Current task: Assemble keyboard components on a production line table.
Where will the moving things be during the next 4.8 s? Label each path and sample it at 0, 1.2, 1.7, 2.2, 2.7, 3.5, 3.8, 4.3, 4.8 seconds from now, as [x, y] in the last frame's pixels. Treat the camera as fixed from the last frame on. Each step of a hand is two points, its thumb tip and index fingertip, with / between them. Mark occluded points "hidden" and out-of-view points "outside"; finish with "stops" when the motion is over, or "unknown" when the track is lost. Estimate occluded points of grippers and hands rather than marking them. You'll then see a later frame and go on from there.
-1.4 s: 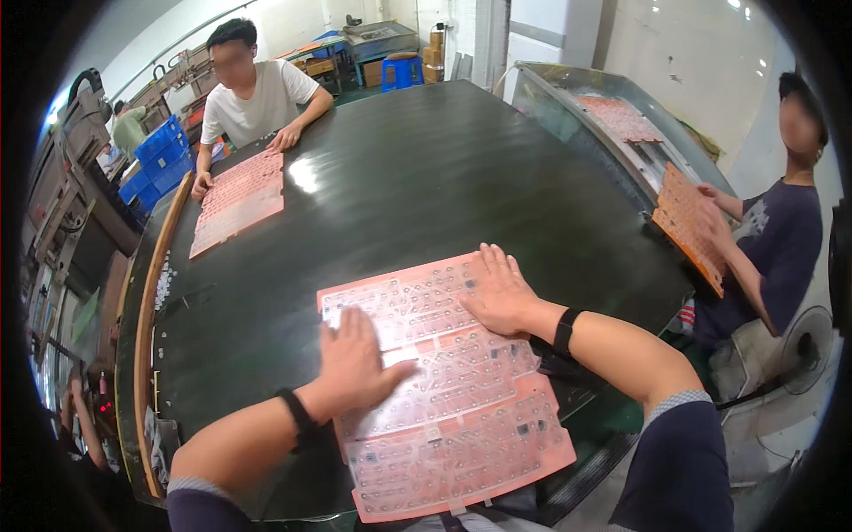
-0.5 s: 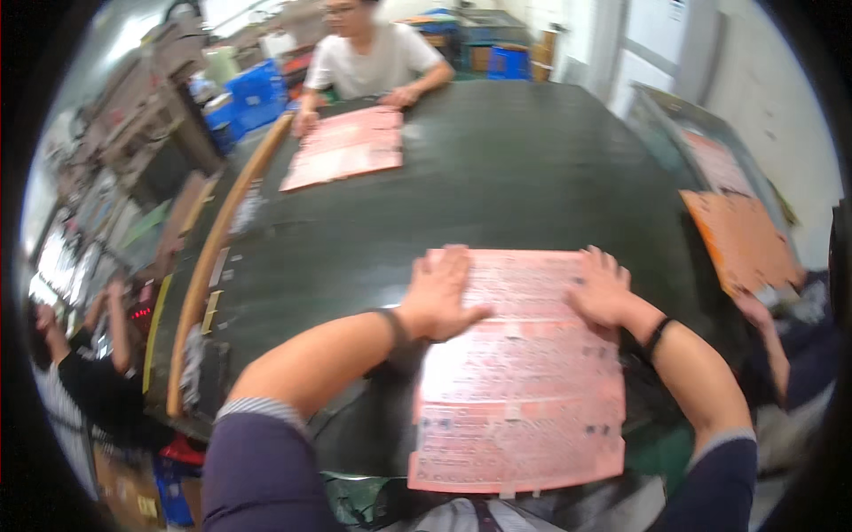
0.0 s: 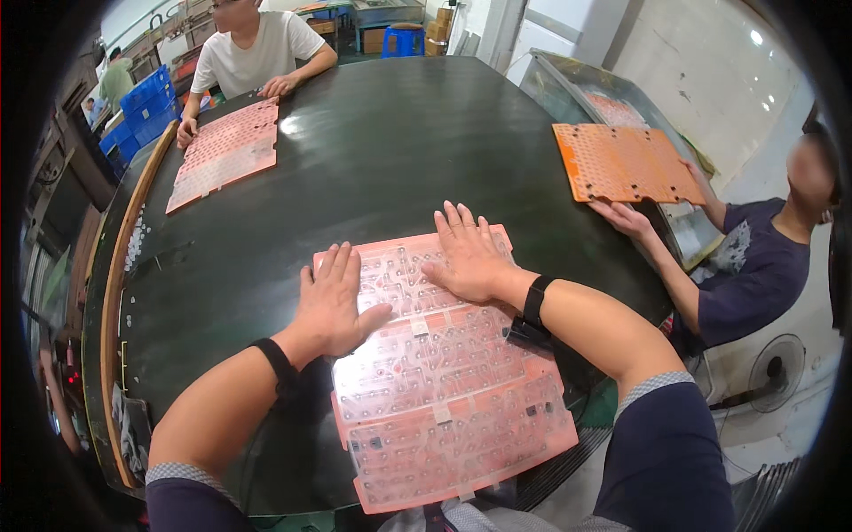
orange perforated tray: [439, 366] [467, 337] [444, 337] [451, 329] [438, 335] [434, 348] [449, 346] [441, 330] [445, 336]
translucent keypad membrane sheet: [413, 279] [409, 264] [416, 260] [429, 266] stops
translucent keypad membrane sheet: [433, 363] [433, 363] [433, 363] [433, 363] [433, 345] [428, 343] [446, 327] stops
left hand: [385, 311]/[352, 251] [522, 296]/[490, 241] [433, 281]/[418, 242] [397, 295]/[371, 255] [512, 365]/[484, 310] [365, 381]/[325, 320] [446, 454]/[415, 391] [533, 413]/[502, 347] [450, 430]/[410, 366]
right hand: [425, 269]/[442, 215] [495, 260]/[495, 228] [502, 266]/[502, 226] [501, 257]/[505, 219] [508, 339]/[514, 288] [491, 342]/[508, 286] [478, 345]/[498, 291] [501, 382]/[527, 326] [506, 381]/[537, 319]

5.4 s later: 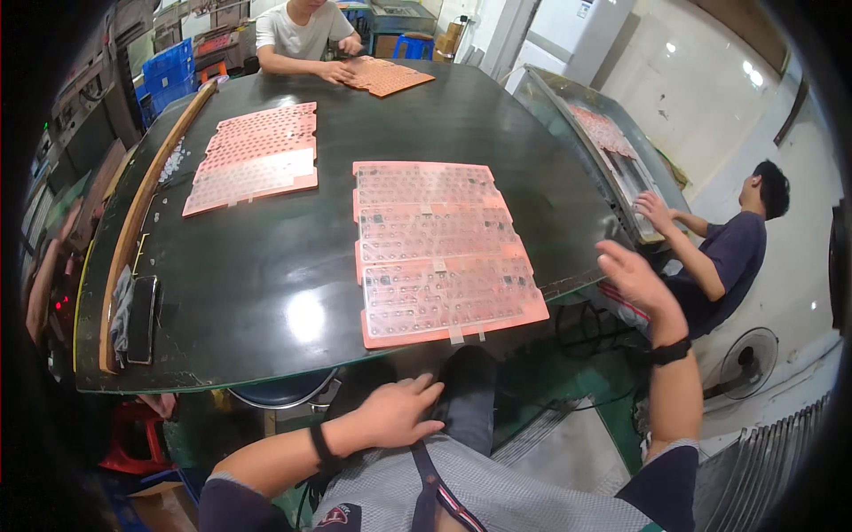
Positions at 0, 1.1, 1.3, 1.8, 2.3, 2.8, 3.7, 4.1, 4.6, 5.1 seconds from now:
translucent keypad membrane sheet: [426, 185] [414, 191] [453, 170] [620, 180] [654, 405] [578, 436] hidden hidden hidden hidden
left hand: [437, 425]/[438, 387] [453, 434]/[468, 434] [453, 440]/[472, 439] [451, 470]/[456, 473] [437, 455]/[434, 456] [433, 436]/[430, 446] [394, 427]/[388, 419] [411, 432]/[394, 429] [414, 432]/[402, 428] [451, 429]/[454, 395]
right hand: [599, 261]/[596, 248] [379, 175]/[391, 175] [456, 135]/[460, 137] [680, 150]/[682, 157] [688, 400]/[689, 400] [565, 464]/[562, 462] [558, 284]/[557, 281] [360, 238]/[379, 231] [507, 161]/[512, 171] [497, 235]/[503, 210]

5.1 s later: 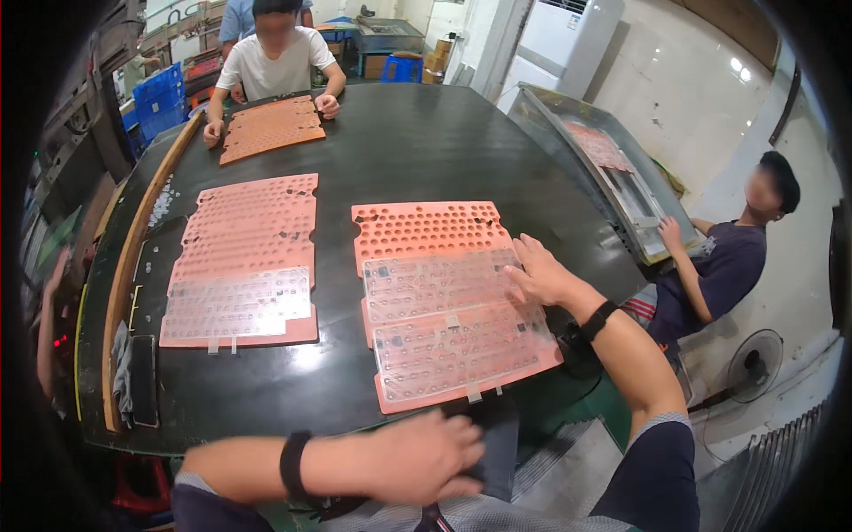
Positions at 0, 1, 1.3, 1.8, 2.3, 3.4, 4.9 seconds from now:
translucent keypad membrane sheet: [446, 282] [446, 282] [446, 282] [460, 283] [561, 220] [592, 490] hidden
left hand: [473, 482]/[472, 446] [391, 319]/[377, 286] [448, 487]/[446, 464] [440, 476]/[431, 463] [467, 464]/[458, 453] [475, 498]/[495, 499] [467, 518]/[497, 515]
right hand: [506, 275]/[510, 247] [496, 270]/[497, 249] [453, 261]/[466, 257] [385, 278]/[395, 273] [602, 173]/[605, 183] [611, 514]/[607, 515] outside

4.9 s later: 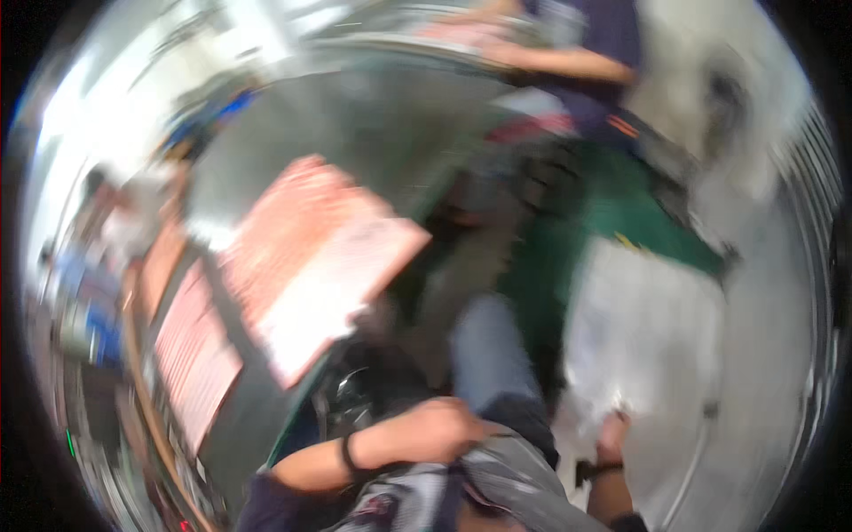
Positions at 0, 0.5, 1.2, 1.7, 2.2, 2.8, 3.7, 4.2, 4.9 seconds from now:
left hand: [463, 446]/[496, 428] [416, 433]/[416, 427] [364, 411]/[361, 404] [342, 403]/[344, 389] [354, 391]/[345, 371] [348, 403]/[347, 394] outside [220, 502]/[234, 504] [210, 491]/[227, 493]
right hand: [610, 409]/[607, 402] [421, 222]/[421, 214] [253, 352]/[249, 344] [275, 354]/[272, 345] [271, 356]/[268, 349] [261, 392]/[259, 385] [278, 448]/[275, 448] [280, 450]/[280, 446] [269, 446]/[271, 441]

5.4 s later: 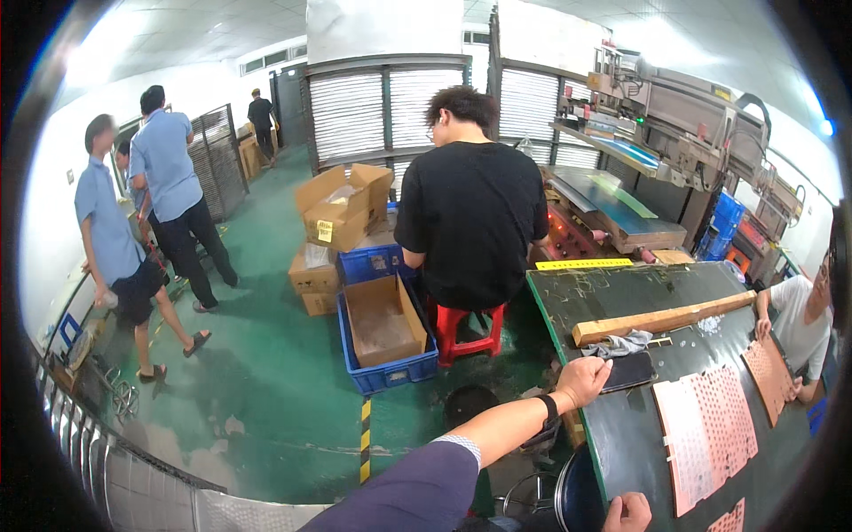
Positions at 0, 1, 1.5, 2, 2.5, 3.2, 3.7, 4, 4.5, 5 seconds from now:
left hand: [609, 360]/[596, 375] [609, 359]/[597, 370] [591, 309]/[582, 308] [521, 260]/[513, 224] [500, 262]/[491, 224] [564, 309]/[557, 302] [595, 372]/[586, 376] [605, 382]/[596, 387] stops
right hand: [620, 498]/[620, 500] [618, 493]/[619, 499] [615, 489]/[616, 495] [616, 494]/[616, 501] [613, 494]/[613, 500] [610, 495]/[610, 502] [601, 495]/[602, 500] [608, 502]/[608, 507] [614, 500]/[616, 505] [615, 501]/[615, 506]

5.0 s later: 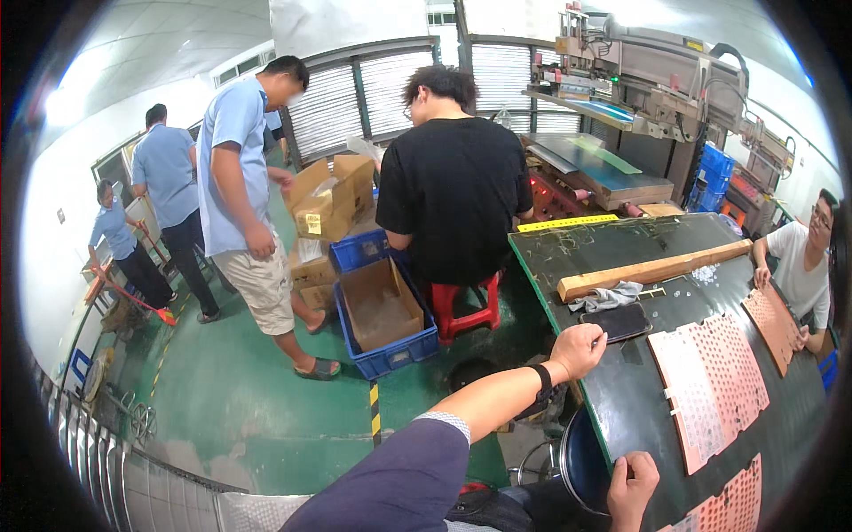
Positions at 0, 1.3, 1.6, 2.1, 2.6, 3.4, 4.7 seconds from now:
left hand: [605, 334]/[594, 342] [603, 336]/[594, 343] [605, 336]/[594, 343] [603, 336]/[593, 344] [602, 337]/[592, 345] [605, 336]/[593, 345] [623, 339]/[626, 327]

